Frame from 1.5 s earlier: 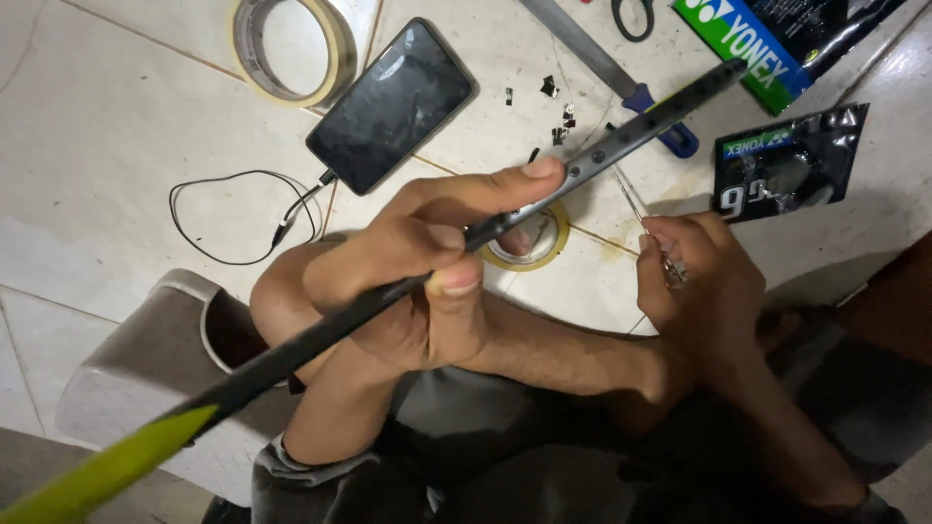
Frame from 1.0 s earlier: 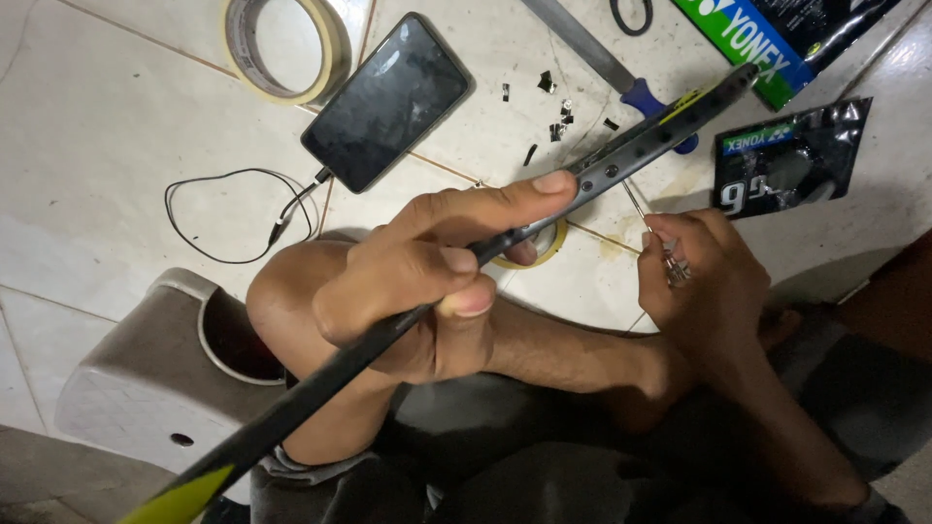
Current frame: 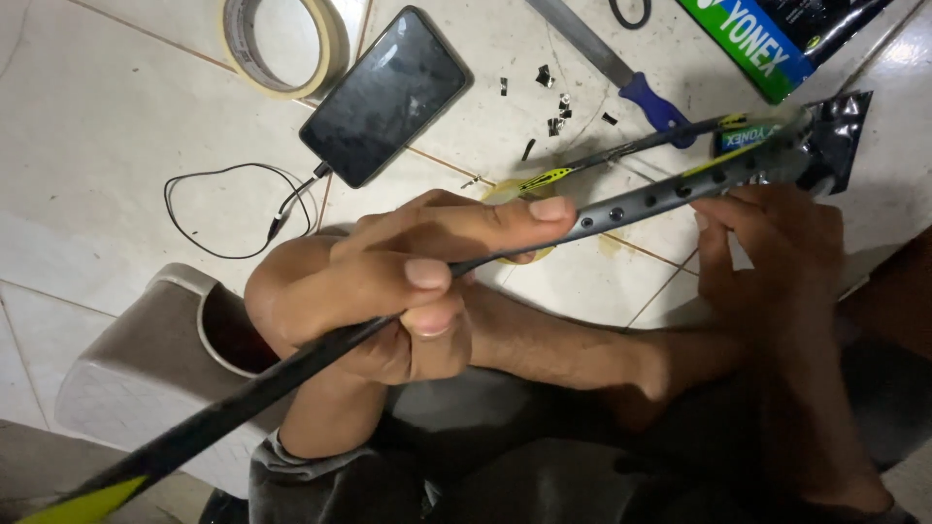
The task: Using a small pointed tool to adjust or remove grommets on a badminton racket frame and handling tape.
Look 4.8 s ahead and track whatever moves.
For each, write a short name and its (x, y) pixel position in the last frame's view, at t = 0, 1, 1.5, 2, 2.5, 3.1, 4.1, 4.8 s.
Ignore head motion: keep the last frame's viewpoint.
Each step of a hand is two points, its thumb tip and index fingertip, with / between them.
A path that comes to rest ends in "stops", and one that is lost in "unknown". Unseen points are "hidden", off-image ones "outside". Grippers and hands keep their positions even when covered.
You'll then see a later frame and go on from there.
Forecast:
black and yellow badminton racket: (481, 262) (580, 246) (590, 242) (586, 242) (589, 241) (586, 242) (582, 242) (578, 243)
small pointed tool with clear handle: (696, 208) (700, 179) stops
left hand: (456, 304)/(429, 292) (545, 305)/(512, 308) (558, 312)/(523, 314) (564, 309)/(526, 318) (558, 314)/(528, 308) (558, 314)/(528, 310) (540, 311)/(534, 301) (532, 315)/(538, 299)
right hand: (711, 226)/(706, 206) (714, 184)/(721, 206) (709, 168)/(728, 195) (712, 171)/(736, 203) (707, 181)/(725, 181) (712, 178)/(729, 185) (715, 178)/(725, 184) (717, 175)/(724, 174)

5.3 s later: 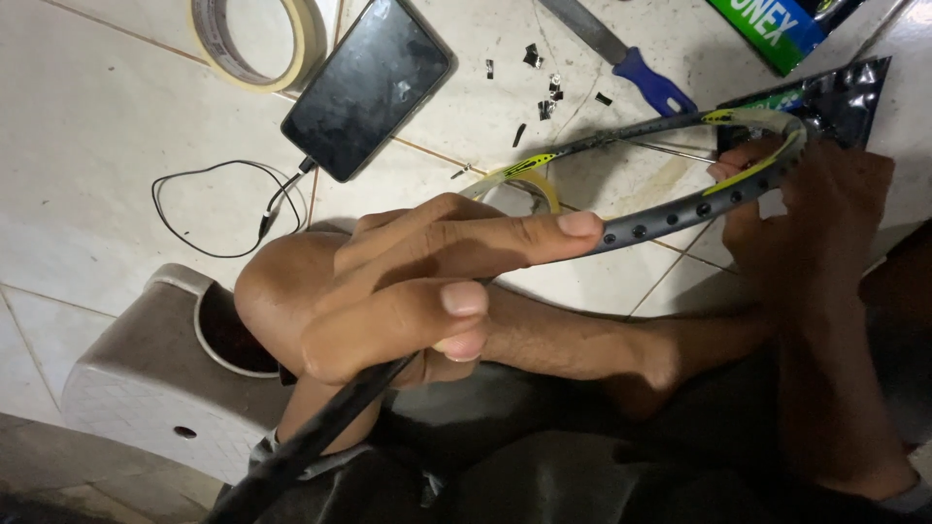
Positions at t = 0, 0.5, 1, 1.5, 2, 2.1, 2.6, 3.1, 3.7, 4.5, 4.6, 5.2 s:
black and yellow badminton racket: (539, 255) (533, 260) (509, 270) (532, 288) (524, 296) (523, 298) (520, 296) (516, 293) (490, 237) (482, 236) (487, 241) (497, 265)
small pointed tool with clear handle: (712, 157) (715, 170) (729, 181) (615, 256) (606, 231) (606, 231) (611, 227) (613, 225) (672, 203) (652, 204) stops
left hand: (489, 326)/(491, 307) (514, 324)/(491, 307) (460, 347)/(440, 322) (512, 344)/(495, 319) (526, 336)/(495, 328) (524, 352)/(500, 330) (514, 351)/(489, 332) (510, 344)/(488, 326) (448, 293)/(439, 267) (443, 289)/(431, 263) (456, 299)/(442, 271) (480, 320)/(463, 299)
right hand: (755, 187)/(734, 163) (752, 194)/(759, 196) (758, 220)/(751, 190) (624, 249)/(611, 242) (611, 223)/(600, 217) (608, 221)/(597, 214) (616, 214)/(608, 209) (619, 224)/(612, 212) (676, 209)/(673, 196) (660, 211)/(654, 198) (661, 214)/(655, 200) (657, 212)/(661, 212)

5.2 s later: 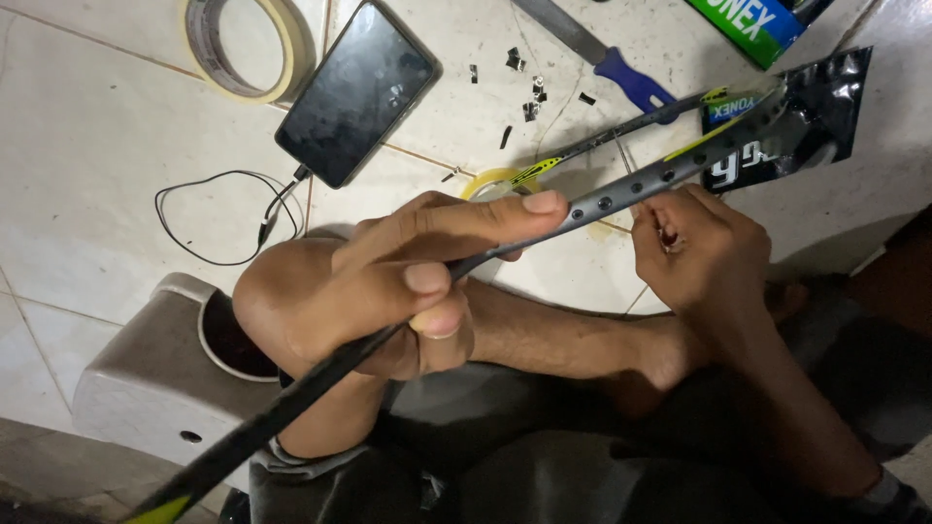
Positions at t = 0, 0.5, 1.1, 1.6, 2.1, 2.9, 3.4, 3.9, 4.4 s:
black and yellow badminton racket: (473, 261) (475, 256) (473, 259) (476, 254) (430, 149) (386, 129) (421, 161) (427, 205) (474, 248)
small pointed tool with clear handle: (645, 204) (637, 208) (628, 209) (652, 200) (787, 183) (764, 213) (678, 211) (650, 194) (646, 203)
left hand: (458, 314)/(440, 294) (449, 316)/(434, 294) (452, 318)/(440, 288) (453, 305)/(431, 291) (319, 174)/(300, 137) (272, 181)/(336, 83) (346, 169)/(318, 146) (406, 244)/(367, 214) (459, 310)/(452, 279)
right hand: (647, 212)/(651, 212) (642, 215)/(641, 210) (636, 218)/(632, 215) (654, 208)/(654, 202) (784, 208)/(796, 181) (770, 227)/(771, 210) (678, 230)/(680, 208) (655, 207)/(649, 188) (648, 215)/(643, 196)

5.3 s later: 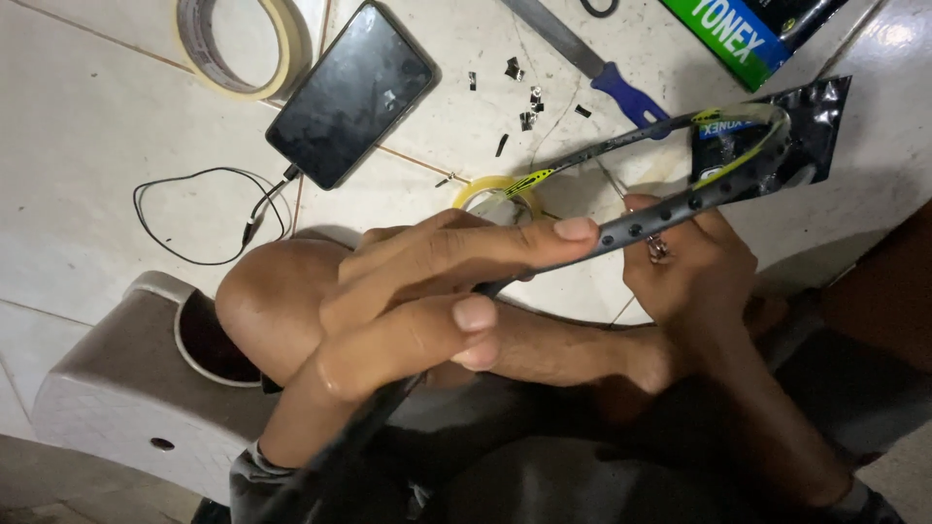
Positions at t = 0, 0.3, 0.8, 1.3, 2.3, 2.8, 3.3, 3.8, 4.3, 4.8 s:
black and yellow badminton racket: (498, 287) (458, 218) (456, 186) (497, 287) (501, 291) (466, 223) (478, 240) (489, 252) stops
small pointed tool with clear handle: (633, 213) (654, 205) (648, 198) (644, 202) (644, 209) (648, 200) (652, 208) (646, 212) (643, 213) (636, 212)
left hand: (518, 326)/(477, 321) (421, 284)/(427, 231) (420, 220)/(391, 183) (507, 333)/(439, 348) (485, 371)/(412, 345) (431, 288)/(403, 254) (453, 302)/(412, 292) (482, 319)/(441, 305) (481, 322)/(448, 299) (481, 325)/(438, 312)
right hand: (639, 236)/(634, 200) (655, 221)/(651, 202) (651, 216)/(644, 196) (651, 224)/(645, 196) (650, 222)/(645, 195) (651, 218)/(649, 198) (653, 214)/(652, 196) (647, 217)/(645, 197) (642, 220)/(639, 202) (642, 223)/(632, 207)

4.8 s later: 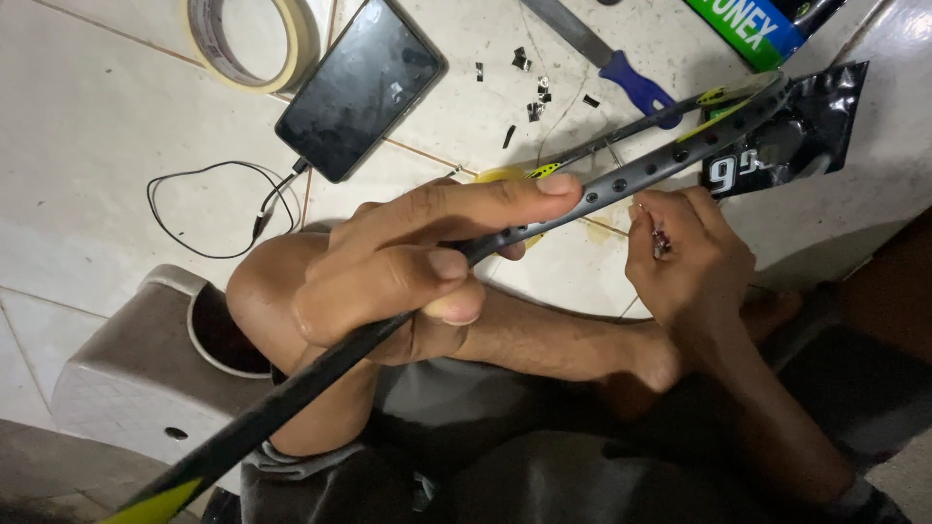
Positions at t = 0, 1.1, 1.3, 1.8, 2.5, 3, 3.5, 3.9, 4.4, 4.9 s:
black and yellow badminton racket: (488, 245) (489, 238) (487, 236) (525, 301) (481, 229) (451, 198) (456, 194) (455, 203) (473, 225) (492, 242)
small pointed tool with clear handle: (642, 207) (638, 210) (635, 208) (632, 207) (642, 198) (619, 173) (592, 189) (594, 191) (683, 202) (672, 208)
left hand: (481, 314)/(438, 302) (579, 375)/(456, 291) (607, 389)/(453, 288) (552, 338)/(464, 364) (477, 305)/(426, 292) (439, 234)/(409, 229) (439, 235)/(417, 232) (446, 247)/(425, 234) (625, 339)/(415, 273) (511, 290)/(454, 312)
right hand: (648, 217)/(639, 201) (637, 220)/(637, 203) (636, 218)/(632, 203) (634, 224)/(634, 201) (647, 210)/(641, 188) (618, 176)/(612, 148) (595, 196)/(593, 179) (594, 194)/(594, 183) (690, 218)/(688, 197) (681, 220)/(677, 207)

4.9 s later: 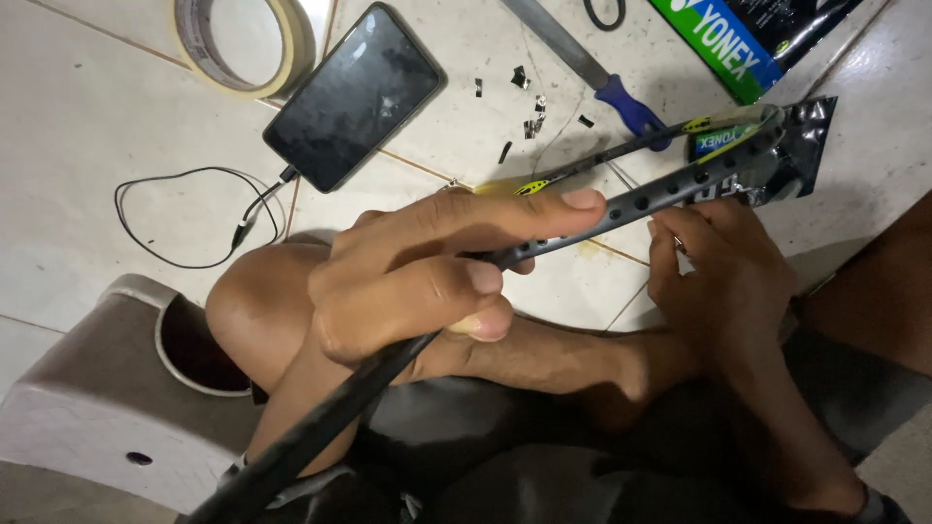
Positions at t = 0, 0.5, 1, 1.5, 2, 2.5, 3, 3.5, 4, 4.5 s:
black and yellow badminton racket: (510, 256) (509, 254) (528, 281) (523, 305) (529, 312) (640, 334) (641, 332) (634, 339) (632, 336) (631, 331)
small pointed tool with clear handle: (658, 220) (659, 216) (665, 226) (750, 235) (734, 236) (643, 242) (632, 241) (625, 239) stops
left hand: (531, 305)/(470, 326) (589, 344)/(463, 327) (558, 304)/(479, 333) (475, 340)/(524, 301) (514, 332)/(462, 366) (604, 487)/(660, 354) (603, 428)/(665, 404) (613, 427)/(662, 419) (606, 433)/(661, 422) (605, 418)/(659, 412)
right hand: (667, 231)/(664, 219) (668, 227)/(668, 217) (669, 254)/(681, 255) (751, 258)/(760, 239) (734, 262)/(744, 239) (643, 253)/(644, 239) (633, 254)/(636, 232) (629, 260)/(629, 234) stops

